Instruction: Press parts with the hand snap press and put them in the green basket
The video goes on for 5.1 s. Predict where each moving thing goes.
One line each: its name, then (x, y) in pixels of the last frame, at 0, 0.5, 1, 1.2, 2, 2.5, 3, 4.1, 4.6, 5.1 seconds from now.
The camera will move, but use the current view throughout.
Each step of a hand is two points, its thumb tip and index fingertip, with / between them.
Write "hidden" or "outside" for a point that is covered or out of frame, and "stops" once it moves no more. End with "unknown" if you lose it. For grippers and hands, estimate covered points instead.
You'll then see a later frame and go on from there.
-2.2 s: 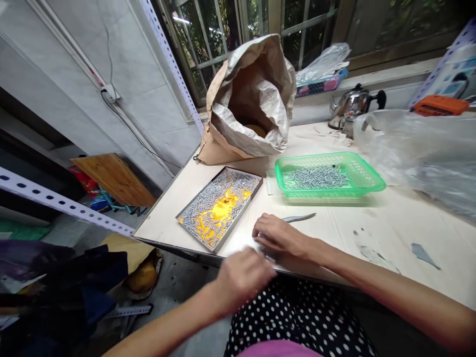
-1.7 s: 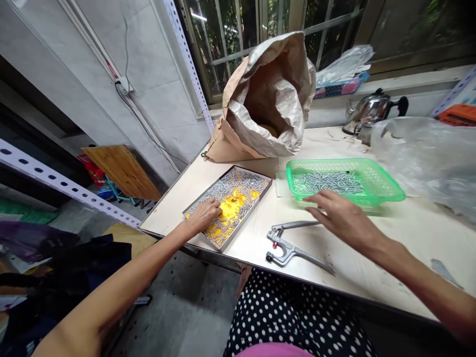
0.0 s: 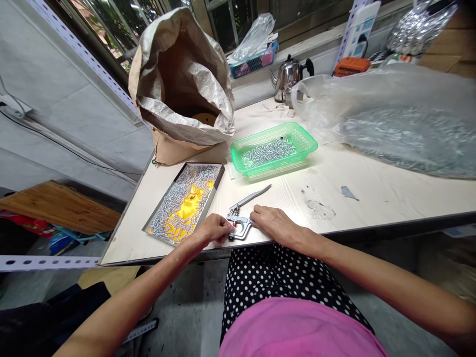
silver hand snap press pliers: (244, 220) (245, 223) (249, 223) (253, 222) (255, 220) (235, 224) (236, 227) (229, 226) (236, 224) (233, 224)
left hand: (239, 229)/(228, 236) (241, 231)/(230, 239) (252, 229)/(249, 214) (259, 228)/(257, 205) (261, 225)/(257, 209) (283, 248)/(274, 223) (280, 245)/(270, 220) (260, 242)/(261, 227) (174, 225)/(180, 225) (174, 222)/(179, 227)
right hand: (255, 223)/(255, 224) (260, 228)/(251, 199) (259, 224)/(249, 204) (264, 227)/(255, 202) (262, 215)/(259, 202) (248, 197)/(248, 199) (223, 232)/(227, 232) (262, 219)/(261, 219) (272, 230)/(259, 226) (264, 223)/(261, 223)

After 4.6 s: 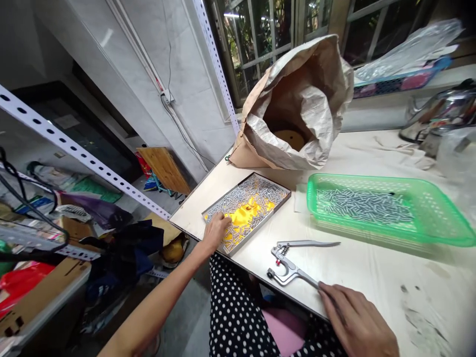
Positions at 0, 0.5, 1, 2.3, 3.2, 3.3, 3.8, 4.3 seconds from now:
silver hand snap press pliers: (292, 268) (290, 266) (294, 269) (305, 261) (309, 261) (310, 262) (307, 261) (306, 263)
left hand: (228, 223)/(231, 225) (229, 221)/(231, 227) (230, 221)/(231, 227) (283, 257)/(280, 259) (295, 265)/(288, 269) (295, 265)/(288, 270) (293, 264)/(288, 269) (289, 266)/(288, 275)
right hand: (336, 308)/(318, 288) (329, 293)/(323, 287) (331, 293)/(325, 287) (327, 272)/(319, 264) (331, 274)/(322, 269) (330, 273)/(322, 269) (327, 271)/(318, 262) (319, 281)/(317, 260)

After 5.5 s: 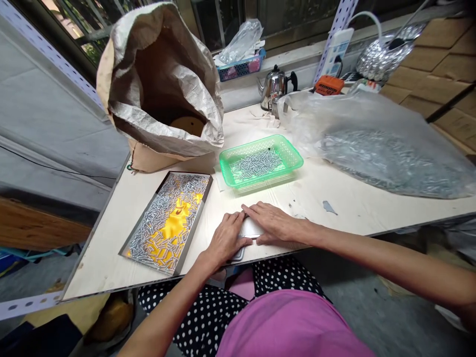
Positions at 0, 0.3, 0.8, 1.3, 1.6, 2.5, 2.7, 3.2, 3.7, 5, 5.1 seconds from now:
silver hand snap press pliers: (248, 238) (252, 234) (249, 230) (230, 236) (226, 242) (231, 243) (237, 233) (243, 227) stops
left hand: (252, 238)/(249, 216) (250, 238)/(251, 222) (250, 234)/(248, 221) (211, 257)/(216, 255) (174, 244)/(181, 240) (178, 229)/(181, 233) (190, 231)/(191, 234) (213, 250)/(219, 250) (233, 236)/(230, 241) (238, 238)/(236, 246) (239, 239)/(236, 247)
right hand: (254, 243)/(241, 210) (259, 239)/(254, 222) (256, 237)/(254, 221) (221, 248)/(223, 249) (215, 251)/(215, 254) (247, 247)/(244, 245) (252, 230)/(253, 234) (259, 222)/(258, 225) (261, 220)/(259, 224) stops

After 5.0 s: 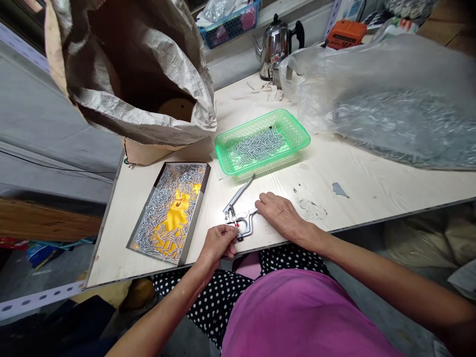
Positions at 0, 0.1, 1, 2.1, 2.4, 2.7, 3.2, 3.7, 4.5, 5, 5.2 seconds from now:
silver hand snap press pliers: (244, 215) (244, 215) (246, 223) (248, 225) (248, 225) (254, 226) (256, 216) (252, 216) (237, 228) (234, 228) (233, 231)
small metal pin: (237, 229) (237, 229) (239, 240) (240, 241) (241, 242) hidden hidden hidden hidden hidden hidden
left hand: (238, 229)/(237, 236) (239, 229)/(237, 237) (246, 238)/(240, 246) (247, 238)/(241, 245) (240, 240)/(237, 251) (255, 233)/(254, 208) (259, 221)/(257, 206) (257, 220)/(251, 202) (282, 249)/(270, 228) (282, 253)/(268, 237) (279, 253)/(269, 231)
right hand: (262, 208)/(261, 212) (263, 207)/(262, 212) (245, 196)/(247, 198) (265, 225)/(254, 201) (264, 222)/(260, 207) (261, 226)/(259, 209) (264, 215)/(263, 208) (262, 219)/(255, 197) (225, 240)/(231, 239) (219, 242)/(226, 244) (217, 239)/(214, 244)

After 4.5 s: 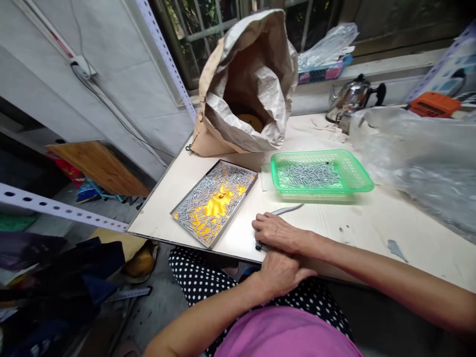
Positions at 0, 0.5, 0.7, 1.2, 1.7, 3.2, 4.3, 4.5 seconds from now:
small metal pin: hidden hidden hidden hidden hidden (243, 217) (265, 237) (265, 240)
left hand: (316, 276)/(305, 251) (315, 280)/(299, 259) (313, 277)/(305, 253) (225, 211)/(228, 208) (224, 206)/(221, 208) (243, 216)/(242, 218) (274, 240)/(259, 242) (276, 244)/(259, 245)
right hand: (259, 242)/(263, 243) (254, 241)/(258, 245) (252, 237)/(247, 240) (302, 154)/(296, 153) (291, 245)/(282, 237) (294, 244)/(292, 244) (297, 237)/(296, 240) (294, 243)/(291, 221)

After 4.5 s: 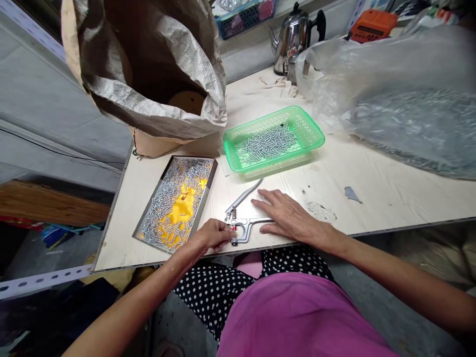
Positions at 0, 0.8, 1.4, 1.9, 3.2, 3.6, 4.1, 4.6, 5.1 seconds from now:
silver hand snap press pliers: (245, 221) (245, 226) (255, 223) (254, 211) (232, 231) (235, 227) (239, 224) stops
left hand: (244, 235)/(230, 240) (238, 239)/(229, 251) (261, 227)/(257, 204) (259, 215)/(252, 201) (177, 227)/(180, 220) (183, 220)/(188, 222) (233, 230)/(228, 237) (233, 233)/(229, 241) (236, 236)/(231, 242)
right hand: (262, 225)/(254, 205) (262, 224)/(253, 206) (270, 224)/(262, 205) (264, 211)/(261, 200) (213, 232)/(219, 233) (250, 189)/(251, 190) (257, 223)/(254, 227) (257, 224)/(254, 227) (262, 231)/(245, 195)

